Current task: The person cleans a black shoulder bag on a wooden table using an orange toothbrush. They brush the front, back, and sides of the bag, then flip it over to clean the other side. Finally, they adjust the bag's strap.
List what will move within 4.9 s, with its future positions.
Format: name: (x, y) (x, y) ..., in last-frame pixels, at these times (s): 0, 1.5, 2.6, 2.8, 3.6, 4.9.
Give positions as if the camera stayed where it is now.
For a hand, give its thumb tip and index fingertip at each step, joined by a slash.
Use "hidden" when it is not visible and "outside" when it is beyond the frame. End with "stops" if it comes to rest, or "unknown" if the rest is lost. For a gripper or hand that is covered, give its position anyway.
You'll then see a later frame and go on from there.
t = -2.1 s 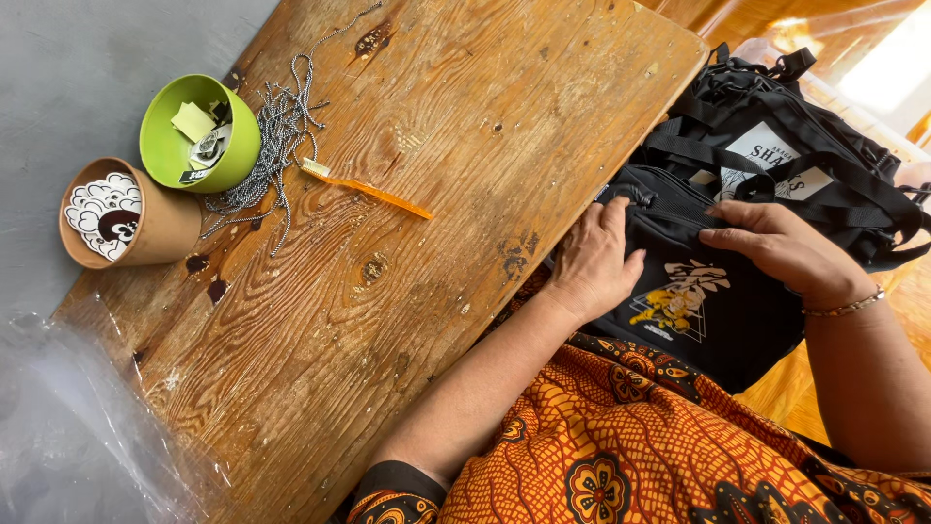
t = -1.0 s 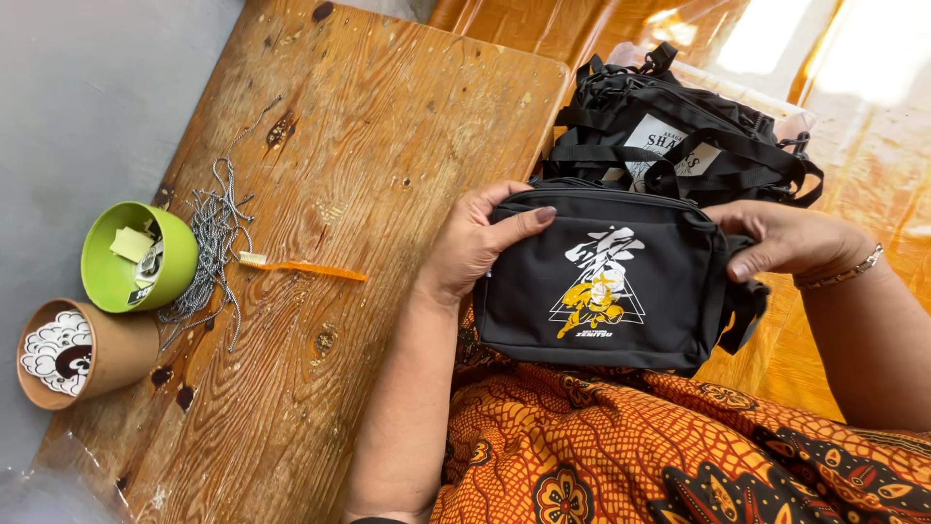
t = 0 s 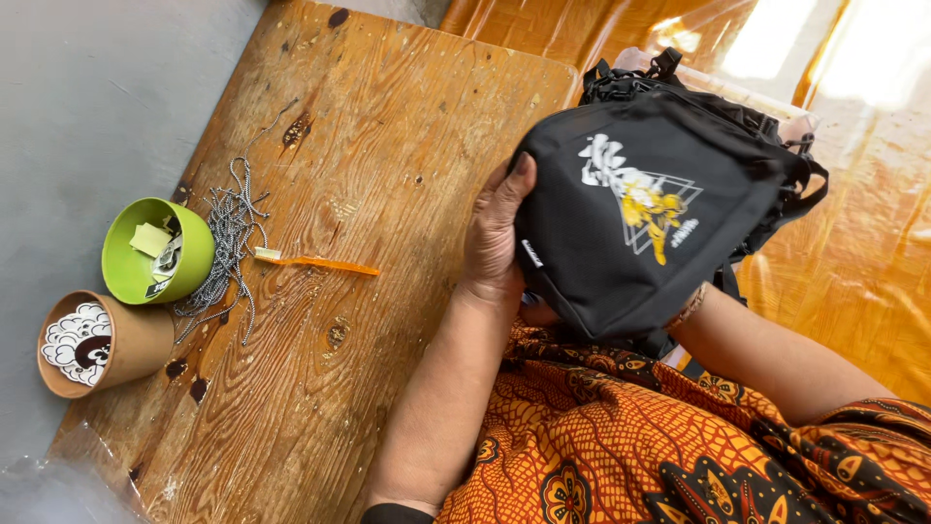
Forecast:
black shoulder bag with white and yellow print: (640, 211) (520, 274) (442, 245) (440, 250) (437, 232) (431, 237)
orange toothbrush: (317, 262) (317, 262) (317, 262) (317, 262) (567, 125) (478, 154)
left hand: (532, 160)/(542, 150) (415, 224)/(390, 189) (382, 203)/(347, 171) (443, 238)/(424, 175) (452, 232)/(423, 174) (463, 250)/(383, 185)
right hand: (759, 237)/(699, 232) (564, 183)/(567, 190) (489, 163)/(490, 125) (444, 243)/(455, 155) (559, 137)/(565, 139) (501, 159)/(493, 160)

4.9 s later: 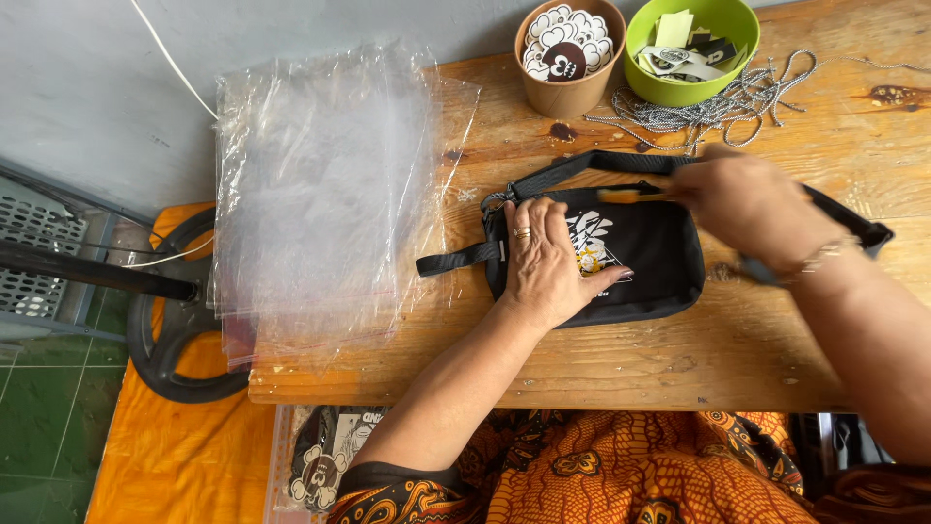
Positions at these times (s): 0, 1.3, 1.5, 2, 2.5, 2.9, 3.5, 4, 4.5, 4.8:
black shoulder bag with white and yellow print: (596, 258) (603, 248) (606, 251) (608, 250) (609, 227) stops
orange toothbrush: (655, 195) (587, 241) (692, 214) (691, 205) (657, 226) (611, 262) (727, 216) (698, 264) (701, 199) (712, 192)
left hand: (623, 275)/(566, 206) (546, 204)/(547, 169) (585, 207)/(554, 173) (598, 213)/(579, 184) (586, 203)/(578, 165) (578, 197)/(567, 164) (580, 208)/(571, 166) stops
right hand: (683, 199)/(675, 199) (612, 268)/(588, 244) (713, 239)/(701, 215) (712, 223)/(702, 203) (683, 246)/(663, 225) (650, 289)/(622, 271) (761, 229)/(749, 214) (731, 265)/(720, 262) (731, 209)/(736, 205) (744, 201)/(747, 202)

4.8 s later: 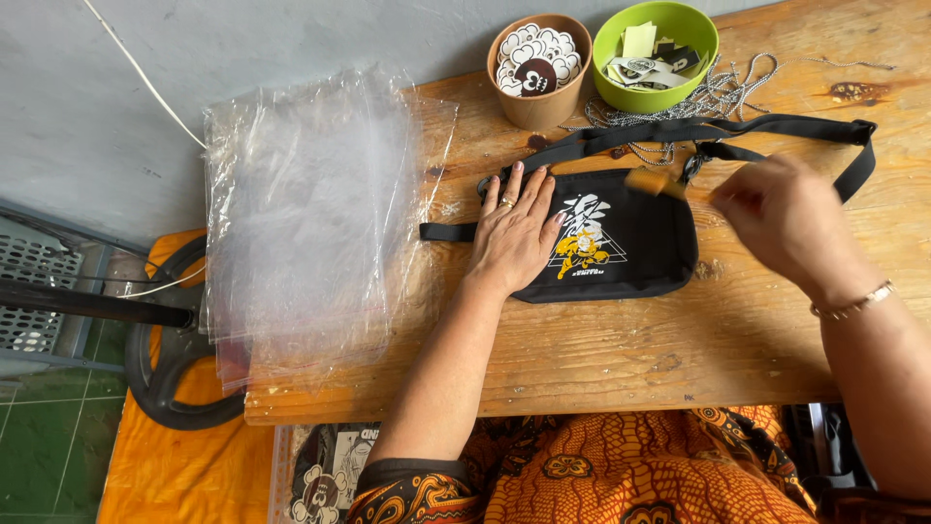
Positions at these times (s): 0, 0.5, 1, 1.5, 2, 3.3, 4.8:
orange toothbrush: (684, 194) (647, 230) (637, 245) (615, 269) (573, 275) (711, 180) (672, 193)
left hand: (562, 216)/(552, 177) (510, 212)/(524, 154) (542, 206)/(533, 168) (559, 217)/(530, 172) (550, 214)/(531, 175) (552, 211)/(531, 168) (559, 215)/(529, 171)
right hand: (717, 200)/(721, 200) (676, 242)/(678, 234) (669, 246)/(669, 240) (651, 265)/(660, 268) (600, 270)/(605, 273) (743, 191)/(749, 181) (703, 229)/(697, 222)

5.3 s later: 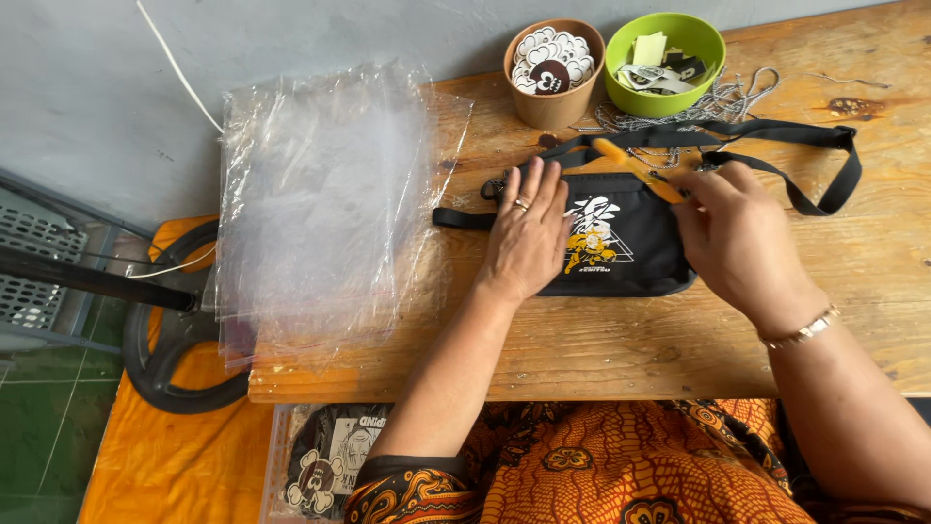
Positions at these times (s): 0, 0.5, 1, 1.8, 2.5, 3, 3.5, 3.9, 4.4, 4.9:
black shoulder bag with white and yellow print: (596, 233) (595, 225) (595, 227) (600, 233) (598, 234) (598, 233) (608, 230) (633, 158) (588, 197) (616, 250)
orange toothbrush: (647, 176) (554, 204) (600, 257) (603, 275) (697, 193) (736, 200) (719, 167) (744, 149) (670, 165) (690, 132)
left hand: (577, 216)/(565, 182) (514, 202)/(483, 157) (516, 195)/(489, 159) (554, 216)/(542, 177) (550, 224)/(537, 177) (551, 224)/(539, 176) (648, 331)/(632, 218) (599, 220)/(577, 250) (540, 206)/(554, 186) (538, 228)/(518, 238)
right hand: (675, 202)/(670, 181) (577, 221)/(571, 212) (628, 259)/(632, 259) (639, 293)/(626, 283) (730, 209)/(722, 195) (771, 225)/(765, 209) (684, 215)/(697, 211) (693, 189)/(683, 177) (663, 216)/(668, 211) (679, 170)/(681, 153)

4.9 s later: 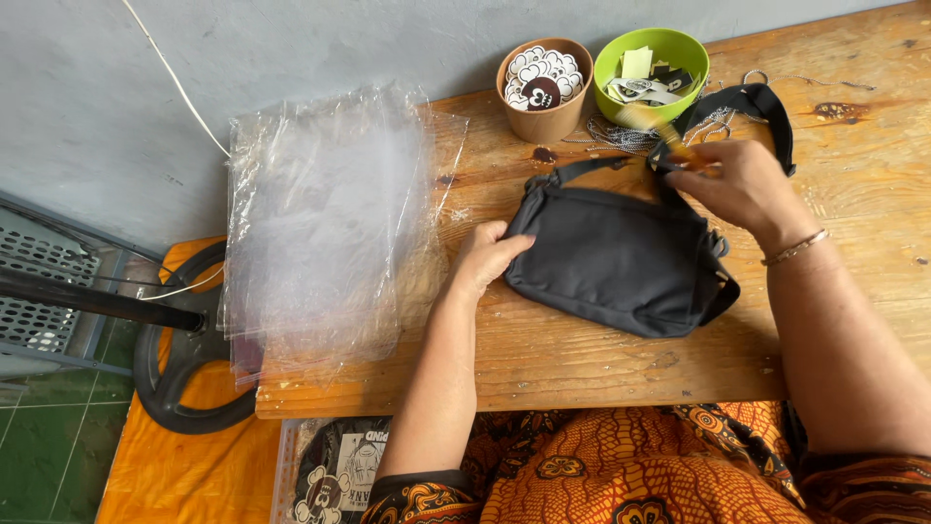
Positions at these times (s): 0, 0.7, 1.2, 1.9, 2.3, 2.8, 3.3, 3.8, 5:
black shoulder bag with white and yellow print: (611, 259) (598, 249) (594, 259) (591, 245) (592, 256) (598, 256) (599, 258) (594, 256) (588, 244)
orange toothbrush: (676, 143) (677, 135) (632, 200) (614, 196) (613, 213) (679, 208) (634, 213) (575, 219) (661, 203)
left hand: (533, 240)/(513, 250) (527, 236)/(494, 239) (624, 278)/(603, 229) (605, 252)/(554, 205) (591, 273)/(527, 199) (604, 262)/(539, 200) (607, 269)/(536, 204) (590, 273)/(529, 197) (554, 235)/(521, 200)
right hand: (668, 179)/(670, 163) (675, 159)/(694, 158) (648, 215)/(655, 204) (635, 208)/(639, 198) (643, 218)/(644, 213) (719, 216)/(725, 212) (661, 219)/(663, 215) (608, 228)/(600, 231) (699, 207)/(702, 201)

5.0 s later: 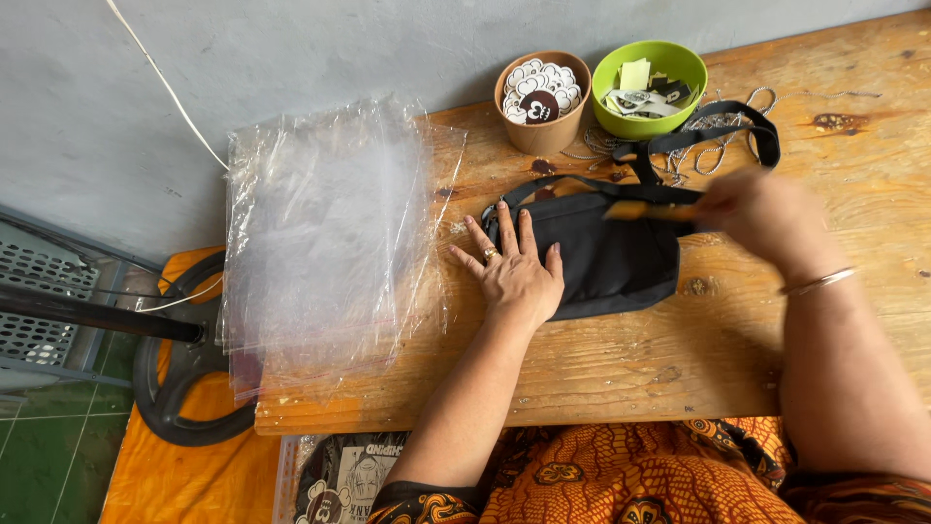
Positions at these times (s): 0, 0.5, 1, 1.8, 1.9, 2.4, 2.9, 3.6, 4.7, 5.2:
orange toothbrush: (662, 213) (678, 211) (610, 271) (635, 280) (585, 284) (608, 273) (577, 272) (652, 240) (670, 274) (678, 206)
left hand: (554, 247)/(521, 211) (547, 237)/(522, 212) (540, 223)/(520, 209) (529, 216)/(522, 203) (528, 215)/(523, 204) (509, 217)/(526, 200) (535, 219)/(524, 202) (567, 230)/(536, 193) (584, 261)/(564, 220) (578, 260)/(556, 219)
right hand: (700, 217)/(703, 211) (713, 215)/(717, 211) (646, 266)/(653, 267) (670, 276)/(672, 278) (607, 284)/(607, 281) (639, 269)/(638, 265) (595, 277)/(597, 272) (690, 249)/(689, 245) (708, 276)/(706, 271) (712, 214)/(710, 207)

